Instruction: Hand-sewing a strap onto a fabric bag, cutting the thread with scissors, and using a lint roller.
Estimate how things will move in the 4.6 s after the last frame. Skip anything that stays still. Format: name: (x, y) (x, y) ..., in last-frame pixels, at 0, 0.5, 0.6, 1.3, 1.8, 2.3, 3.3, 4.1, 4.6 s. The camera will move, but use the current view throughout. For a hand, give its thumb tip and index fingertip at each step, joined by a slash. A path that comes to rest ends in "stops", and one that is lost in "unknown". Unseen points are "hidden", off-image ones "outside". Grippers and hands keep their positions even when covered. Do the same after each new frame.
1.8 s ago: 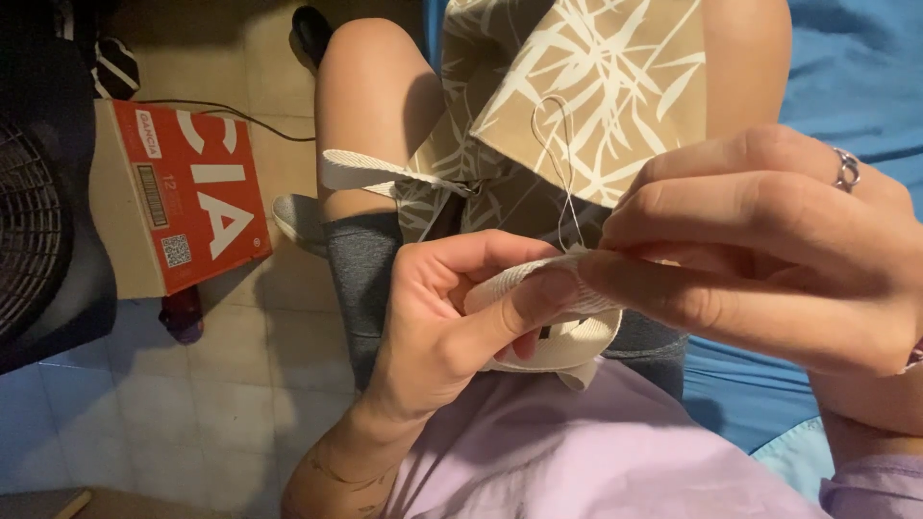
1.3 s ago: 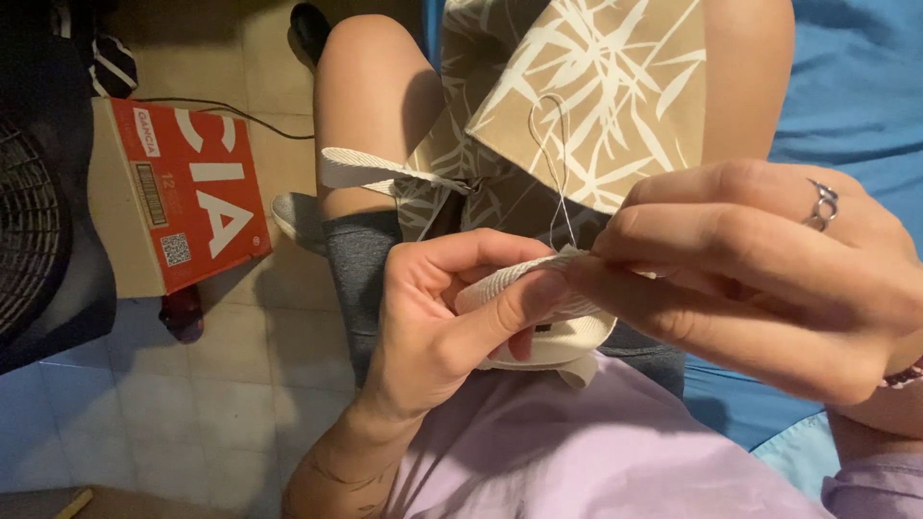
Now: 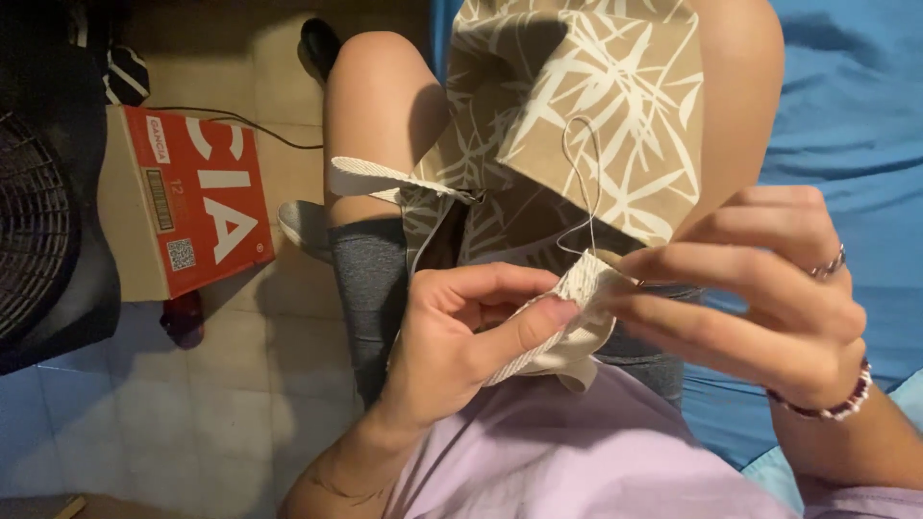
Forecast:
tan leaf-print fabric bag: (555, 159) (559, 159) (559, 158) (563, 165) (590, 173) (556, 173) (551, 171) (574, 144) (569, 137)
cream webbing strap: (574, 300) (585, 303) (585, 301) (598, 286) (599, 299) (599, 296) (591, 300) (627, 297) (626, 304)
sewing needle with thread: (591, 259) (593, 262) (593, 260) (606, 272) hidden hidden hidden (655, 295) (640, 320)
left hand: (567, 309)/(567, 292) (573, 311)/(573, 285) (574, 309)/(573, 289) (595, 335)/(585, 304) (590, 308)/(588, 303) (589, 306)/(590, 310) (593, 307)/(593, 296) (621, 328)/(618, 312) (622, 328)/(614, 309)
right hand: (617, 312)/(617, 293) (604, 304)/(627, 305) (606, 303)/(628, 301) (614, 325)/(596, 287) outside/(238, 64) unknown

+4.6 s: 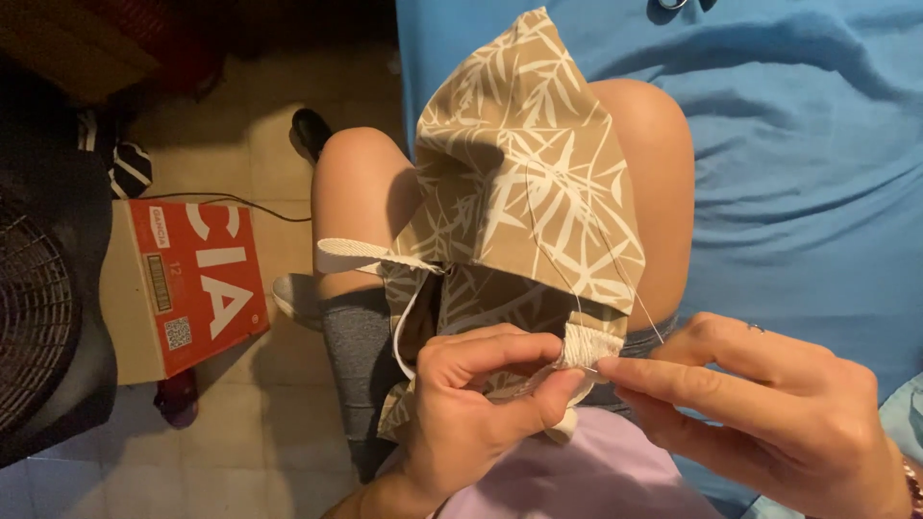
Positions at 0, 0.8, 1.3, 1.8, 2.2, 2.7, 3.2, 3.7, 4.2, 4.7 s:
cream webbing strap: (580, 355) (578, 343) (565, 332) (557, 329) (546, 325) (540, 330) (520, 329) (520, 336) (541, 338) (523, 340)
sewing needle with thread: (591, 369) (584, 351) (569, 344) (559, 331) (553, 315) (546, 308) (537, 299) (543, 332) (548, 321) (546, 328)
left hand: (578, 377)/(571, 361) (567, 363)/(567, 348) (549, 349)/(548, 323) (545, 347)/(547, 318) (537, 348)/(539, 307) (525, 353)/(535, 338) (508, 333)/(505, 320) (517, 356)/(511, 329) (533, 356)/(528, 335) (524, 360)/(532, 334)
right hand: (627, 391)/(612, 360) (626, 389)/(594, 352) (591, 380)/(568, 340) (577, 366)/(555, 334) (564, 347)/(570, 329) (594, 314)/(595, 276) (562, 294)/(550, 287) (573, 351)/(547, 336) (666, 413)/(670, 419) (570, 339)/(559, 318)

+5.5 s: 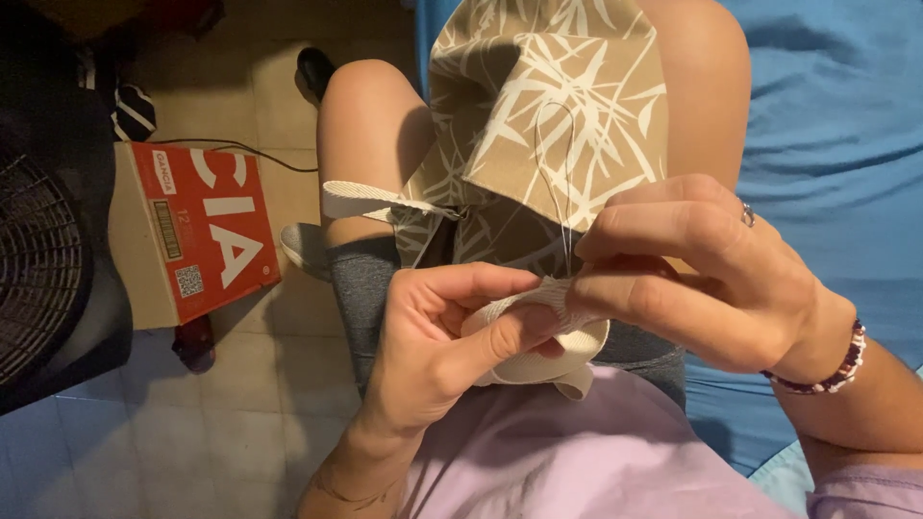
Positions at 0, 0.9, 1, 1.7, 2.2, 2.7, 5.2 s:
tan leaf-print fabric bag: (538, 159) (536, 158) (536, 159) (532, 162) (520, 169) (533, 166) (511, 159)
cream webbing strap: (539, 298) (531, 295) (531, 296) (513, 292) (531, 316) (560, 323) (529, 290)
sewing needle with thread: (568, 281) (568, 278) (565, 276) (555, 266) (522, 291) (566, 283) hidden
left hand: (537, 321)/(546, 288) (539, 311)/(546, 291) (539, 310)/(548, 294) (533, 291)/(525, 278) (522, 342)/(526, 326) (541, 331)/(540, 316) (532, 313)/(533, 285)
right hand: (601, 284)/(583, 260) (587, 288)/(573, 287) (587, 282)/(565, 285) (583, 332)/(585, 332) (556, 319)/(575, 316) (584, 310)/(611, 319) unknown

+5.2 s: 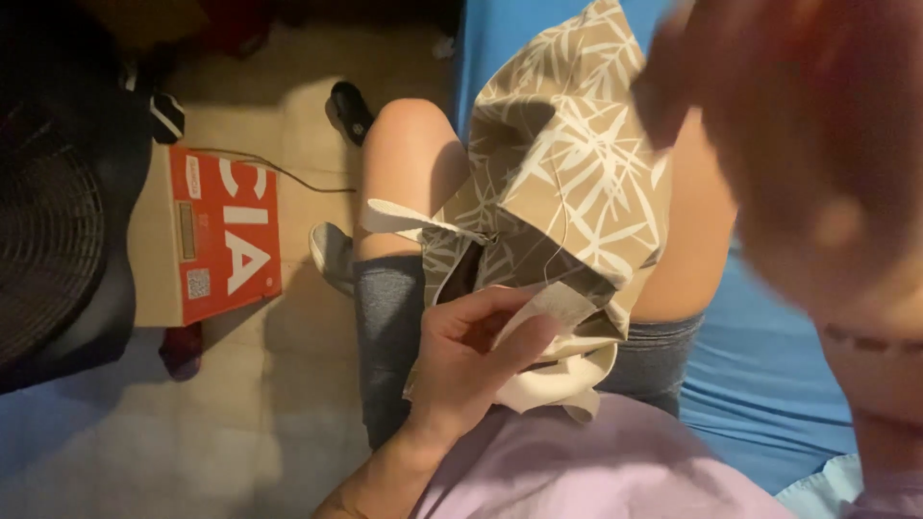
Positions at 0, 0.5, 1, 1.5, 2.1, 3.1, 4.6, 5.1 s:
cream webbing strap: (552, 308) (543, 317) (542, 315) (541, 315) (544, 315) (545, 331) (555, 332) (564, 340)
sewing needle with thread: hidden (554, 282) (558, 279) (559, 278) (556, 278) (551, 277) (553, 298) (561, 314)
left hand: (555, 328)/(555, 305) (561, 329)/(557, 316) (563, 329)/(558, 313) (562, 328)/(558, 311) (544, 313)/(550, 309) (540, 313)/(550, 304) (545, 336)/(546, 329) (551, 346)/(548, 333)

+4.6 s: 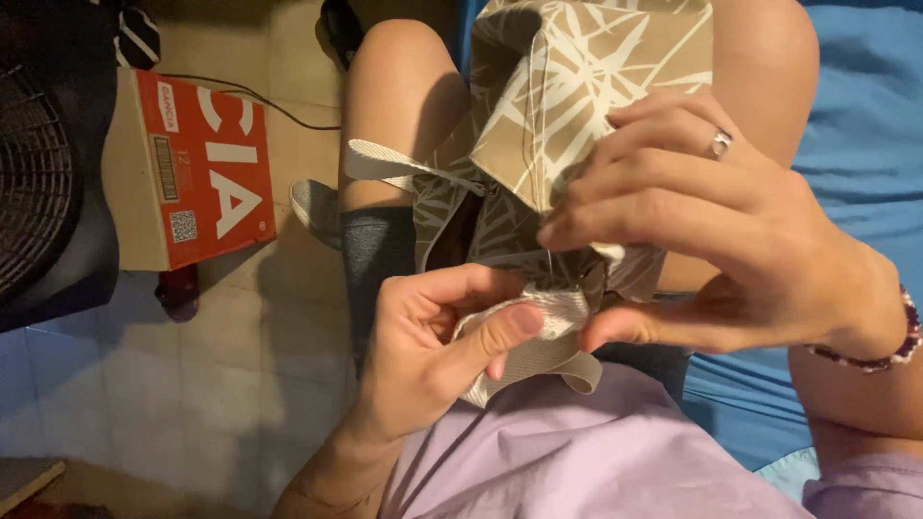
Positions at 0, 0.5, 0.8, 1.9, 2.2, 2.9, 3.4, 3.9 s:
cream webbing strap: (551, 311) (561, 320) (558, 315) (538, 307) (535, 303) (510, 296) (558, 317) (575, 298)
sewing needle with thread: (551, 271) (559, 289) (555, 284) (557, 285) (557, 283) (536, 287) (538, 288) (563, 278)
left hand: (538, 317)/(540, 306) (545, 327)/(542, 311) (543, 322)/(538, 308) (543, 321)/(548, 298) (545, 322)/(546, 302) (522, 305)/(525, 292) (515, 335)/(542, 327) (559, 316)/(555, 299)
right hand: (590, 347)/(559, 236) (596, 358)/(590, 339) (816, 316)/(790, 310) (573, 292)/(600, 317) (576, 293)/(586, 310) (553, 354)/(558, 326) (588, 289)/(602, 282) (602, 268)/(637, 309)

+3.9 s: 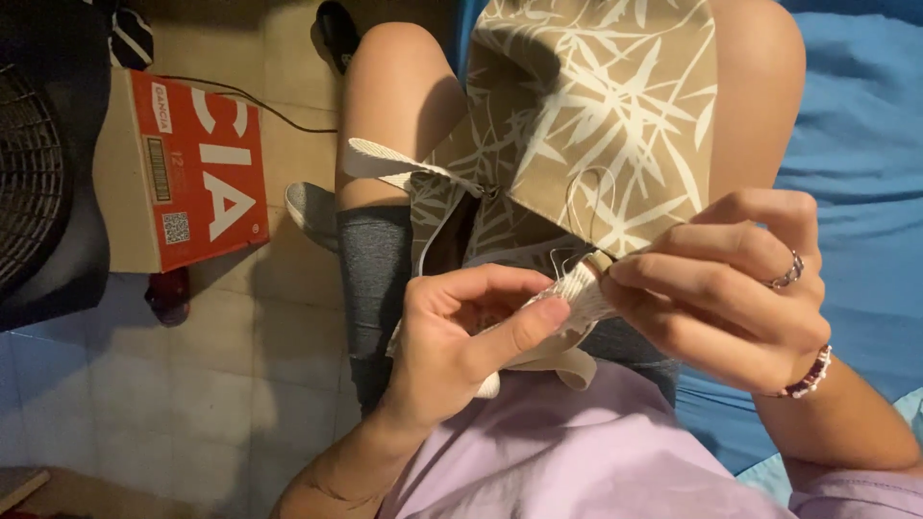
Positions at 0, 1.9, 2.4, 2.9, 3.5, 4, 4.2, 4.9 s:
tan leaf-print fabric bag: (565, 151) (536, 186) (551, 156) (555, 153) stops
cream webbing strap: (574, 293) (560, 290) (559, 280) (569, 294) stops
sewing needle with thread: (562, 274) hidden hidden hidden (574, 301) stops
left hand: (558, 310)/(554, 294) (560, 306)/(548, 290) (556, 292)/(548, 279) (566, 308)/(556, 293) (557, 307)/(552, 296) stops

